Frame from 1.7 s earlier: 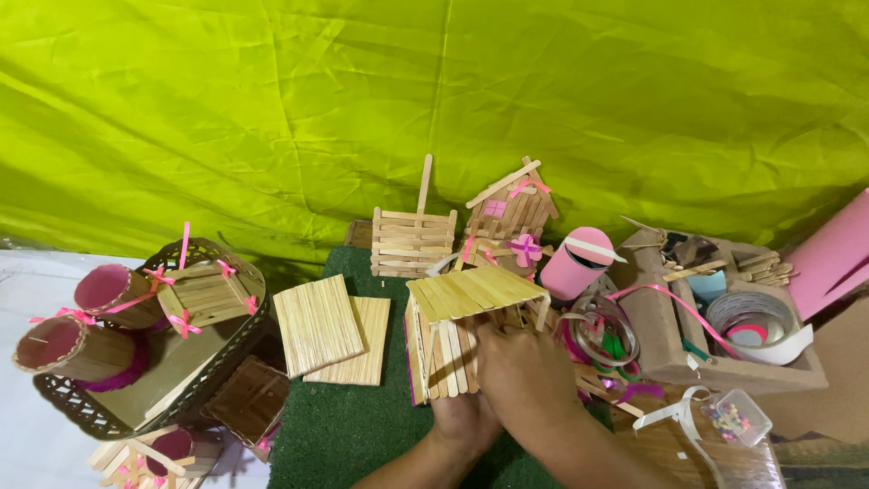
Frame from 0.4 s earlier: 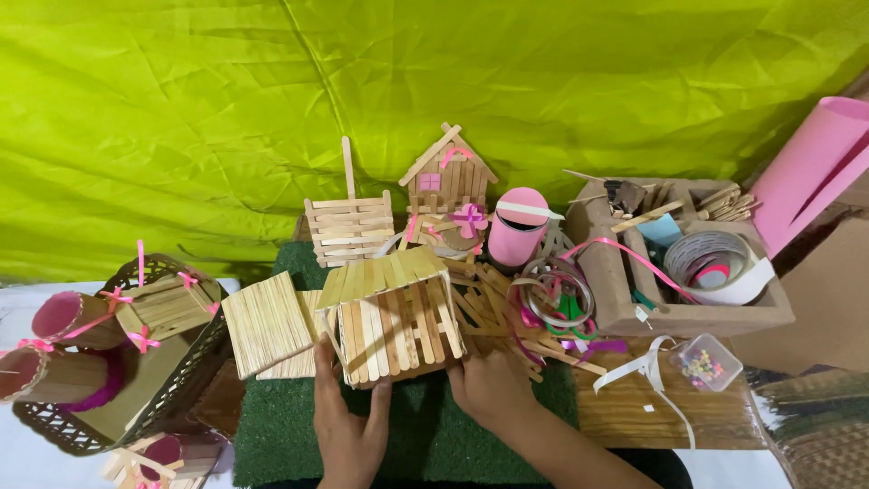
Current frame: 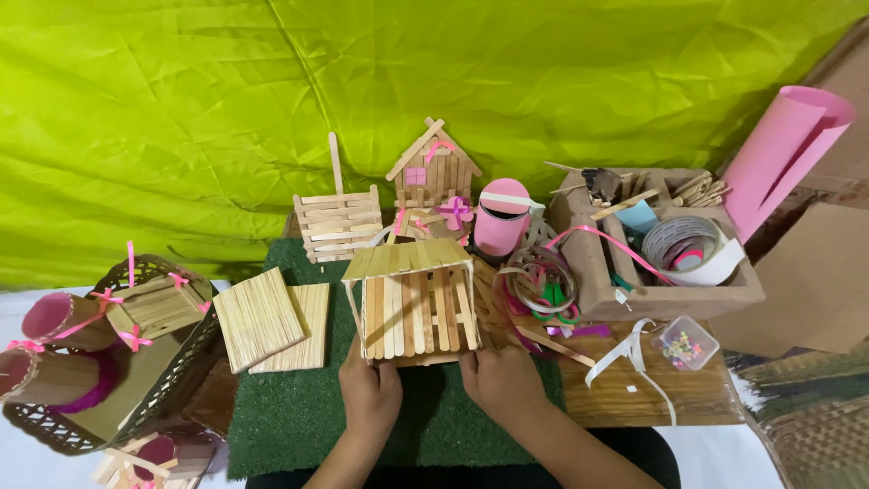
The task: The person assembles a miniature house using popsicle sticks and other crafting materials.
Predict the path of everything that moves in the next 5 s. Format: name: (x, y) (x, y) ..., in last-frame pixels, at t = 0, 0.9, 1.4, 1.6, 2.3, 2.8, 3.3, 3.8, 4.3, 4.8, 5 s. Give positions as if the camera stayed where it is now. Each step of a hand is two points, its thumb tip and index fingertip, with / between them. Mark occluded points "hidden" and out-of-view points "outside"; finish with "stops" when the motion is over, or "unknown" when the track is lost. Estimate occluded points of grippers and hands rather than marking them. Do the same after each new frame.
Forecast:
popsicle stick house with slanted roof: (413, 304) (405, 300) (424, 295) (429, 293) (420, 295) (414, 295) (415, 298) (400, 299) stops
left hand: (378, 356)/(383, 333) (369, 363)/(380, 362) (384, 335)/(381, 302) (388, 333)/(380, 296) (384, 342)/(374, 303) (383, 348)/(370, 304) (379, 356)/(389, 318) (373, 352)/(386, 346) (374, 350)/(386, 335) (372, 347)/(378, 313) (372, 350)/(371, 308)
right hand: (469, 355)/(479, 367) (478, 347)/(471, 286) (458, 364)/(482, 308) (464, 349)/(483, 326) (462, 347)/(478, 340) (456, 351)/(476, 332) (490, 331)/(477, 292) (493, 314)/(498, 291) (489, 305)/(473, 272) (496, 307)/(486, 287) (497, 346)/(497, 302)

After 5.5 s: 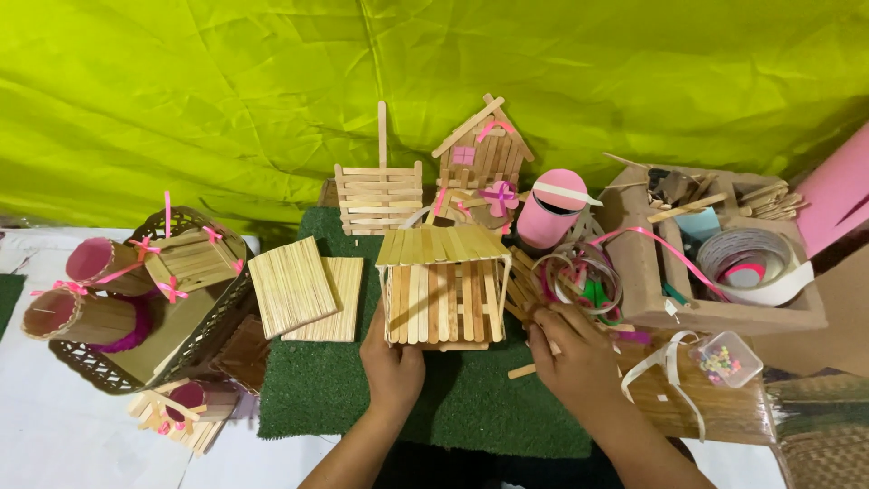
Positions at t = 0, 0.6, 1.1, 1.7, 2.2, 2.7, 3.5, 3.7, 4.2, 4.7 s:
popsicle stick house with slanted roof: (443, 288) (451, 288) (460, 286) stops
left hand: (402, 336)/(397, 284) (418, 337)/(385, 297) (429, 328)/(394, 292) (431, 330)/(392, 291) (424, 340)/(380, 313) (480, 336)/(480, 334) (484, 315)/(478, 314) (480, 318)/(478, 313) (479, 319)/(476, 310) (480, 313)/(477, 321)
right hand: (535, 325)/(533, 317) (559, 340)/(561, 333) (532, 310)/(530, 314) (538, 301)/(545, 275) (489, 350)/(502, 338) (495, 343)/(508, 342) (489, 331)/(497, 321) (498, 325)/(497, 325) (496, 322)/(502, 322) (521, 312)/(524, 313)

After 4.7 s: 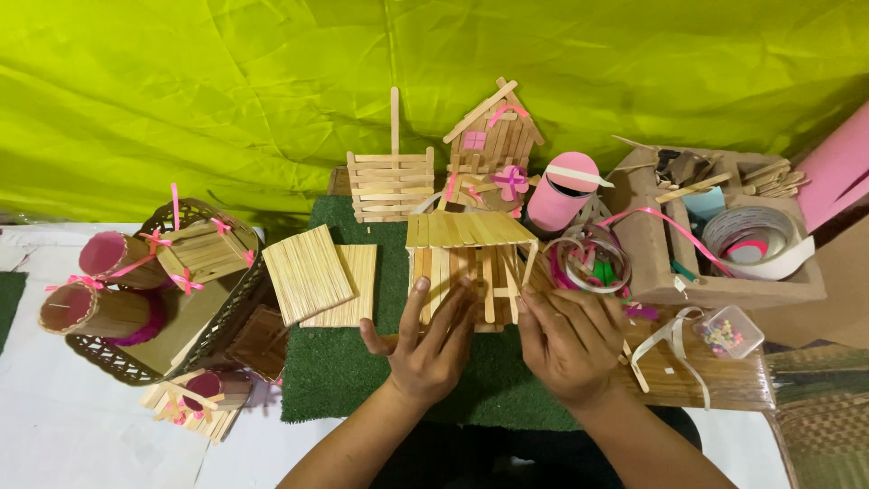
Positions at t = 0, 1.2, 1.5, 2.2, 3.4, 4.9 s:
wooden popsicle stick: (512, 284) (506, 287) (492, 290) (579, 297) (485, 285) (499, 279)
left hand: (480, 298)/(476, 305) (471, 303)/(477, 299) (471, 304)/(475, 302) (455, 351)/(470, 347) (470, 287)/(476, 297) (462, 287)/(474, 286)
right hand: (521, 296)/(524, 296) (512, 325)/(513, 324) (499, 327)/(494, 328) (575, 325)/(582, 328) (482, 319)/(484, 307) (511, 289)/(526, 326)

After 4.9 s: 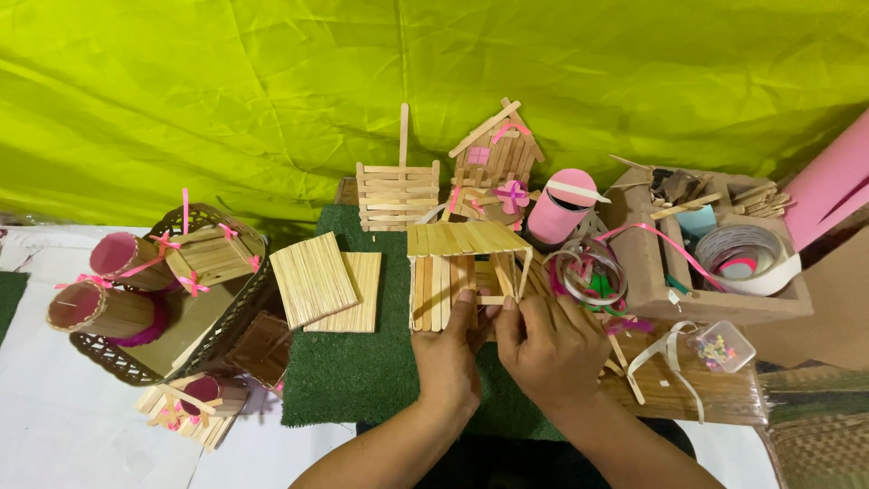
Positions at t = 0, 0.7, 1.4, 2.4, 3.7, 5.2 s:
wooden popsicle stick: (505, 285) (503, 287) (492, 286) (480, 288) stops
left hand: (468, 294)/(479, 293) (471, 295)/(479, 301) (465, 293)/(477, 310) (460, 294)/(456, 334) stops
right hand: (517, 295)/(531, 331) (493, 315)/(503, 293) (492, 314)/(497, 304) (483, 330)/(477, 314) (482, 316)/(486, 319) (482, 325)/(478, 315)

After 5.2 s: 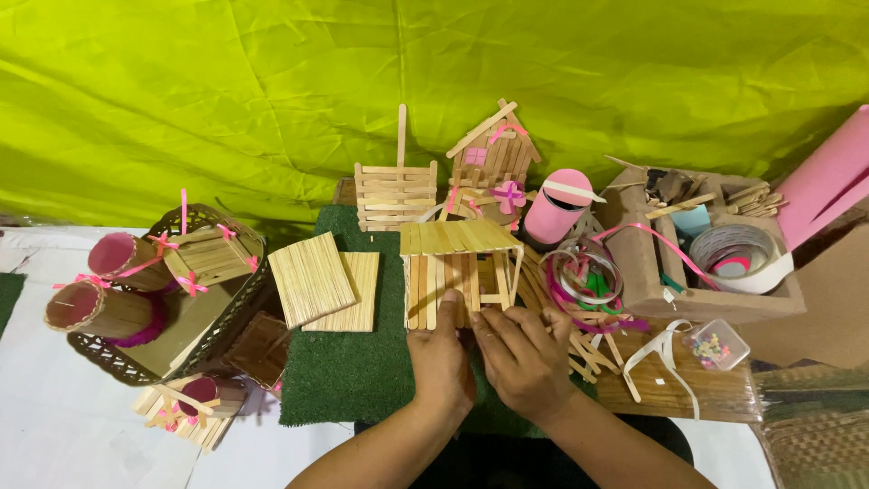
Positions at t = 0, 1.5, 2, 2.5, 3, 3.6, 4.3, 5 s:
left hand: (453, 292)/(449, 337) (448, 322)/(462, 316) (452, 313)/(462, 333) (446, 296)/(448, 319) (454, 302)/(448, 324) (419, 341)/(384, 312) (421, 303)/(418, 285) (414, 308)/(406, 284)
right hand: (478, 324)/(474, 314) (471, 323)/(478, 317) (471, 323)/(477, 316) (475, 323)/(478, 321) (478, 323)/(480, 318) (458, 334)/(466, 317) (457, 305)/(442, 289) (464, 319)/(461, 315)

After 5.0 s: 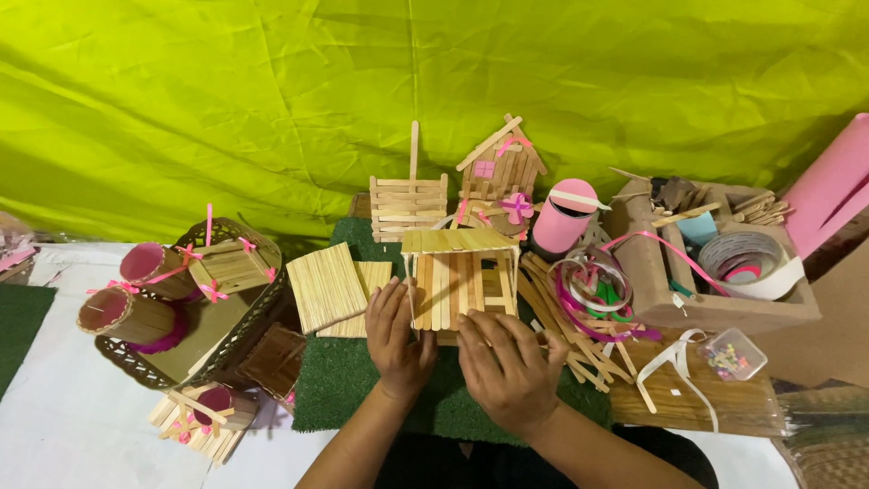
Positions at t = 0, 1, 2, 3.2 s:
right hand: (465, 324)/(462, 320) (532, 290)/(538, 289) (523, 282)/(543, 293) (531, 299)/(531, 293)

